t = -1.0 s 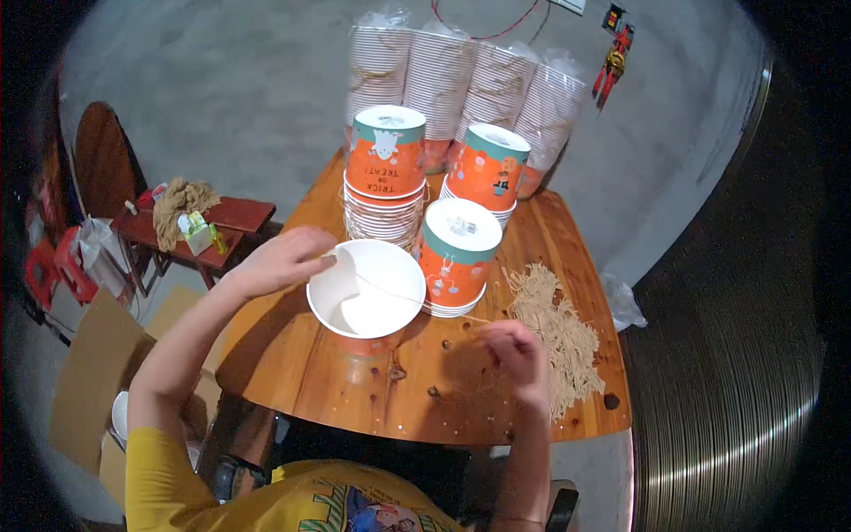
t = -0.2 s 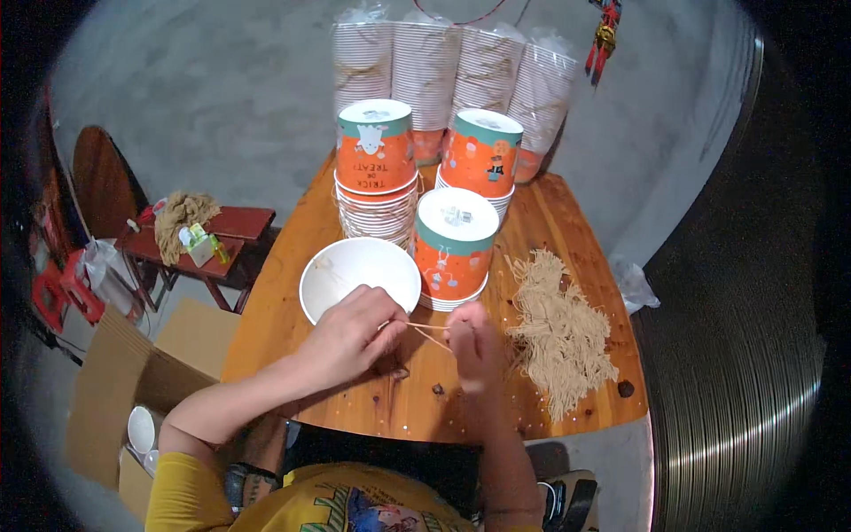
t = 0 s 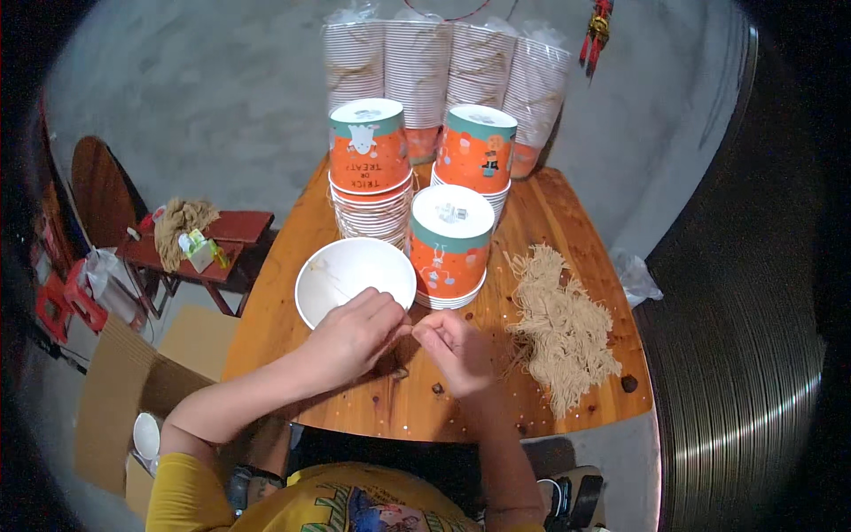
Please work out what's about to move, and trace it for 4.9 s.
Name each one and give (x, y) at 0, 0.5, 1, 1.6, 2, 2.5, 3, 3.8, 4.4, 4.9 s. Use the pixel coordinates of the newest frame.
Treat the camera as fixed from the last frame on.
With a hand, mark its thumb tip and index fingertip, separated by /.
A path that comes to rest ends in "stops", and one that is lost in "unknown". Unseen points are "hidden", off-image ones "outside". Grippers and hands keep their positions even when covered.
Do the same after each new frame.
piece of tan twine: (407, 327) (398, 288) (388, 289) (390, 293) (394, 296) (345, 279) (348, 278) (353, 278) stops
left hand: (403, 332)/(393, 324) (386, 335)/(400, 298) (373, 341)/(403, 297) (389, 319)/(394, 316) (382, 295)/(375, 295) (398, 317)/(401, 299) (408, 315)/(411, 316) (411, 311)/(412, 314) (403, 323)/(409, 307) (399, 318)/(394, 311)
right hand: (425, 329)/(422, 331) (404, 347)/(411, 342) (411, 328)/(419, 324) (404, 323)/(411, 323) (414, 317)/(416, 310) (398, 304)/(399, 300) (410, 295)/(407, 291) (412, 328)/(415, 321) (413, 319)/(422, 314) (410, 320)/(421, 316)

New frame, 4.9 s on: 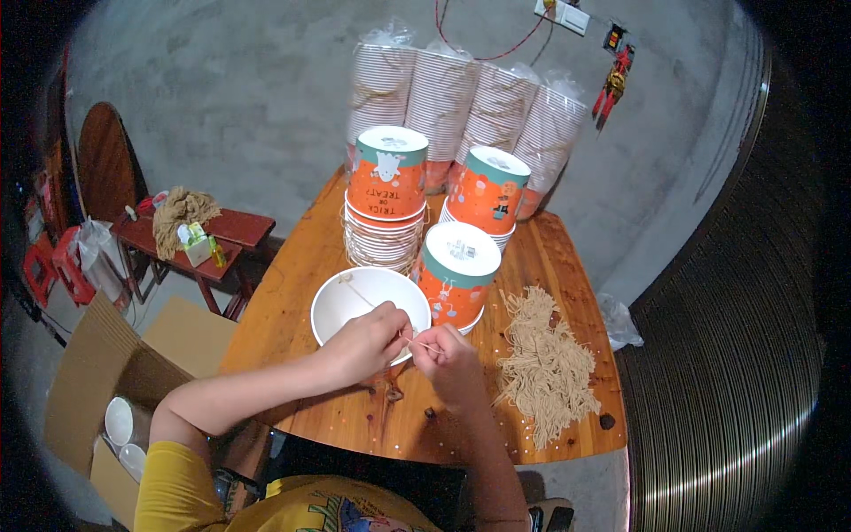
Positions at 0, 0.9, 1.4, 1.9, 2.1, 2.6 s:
left hand: (405, 343)/(400, 335) (410, 343)/(408, 316) (414, 346)/(414, 320) (412, 344)/(408, 342) (410, 342)/(406, 341) (417, 351)/(411, 350)
right hand: (413, 345)/(424, 343) (418, 344)/(422, 342) (419, 350)/(421, 340) (424, 354)/(429, 349) stops

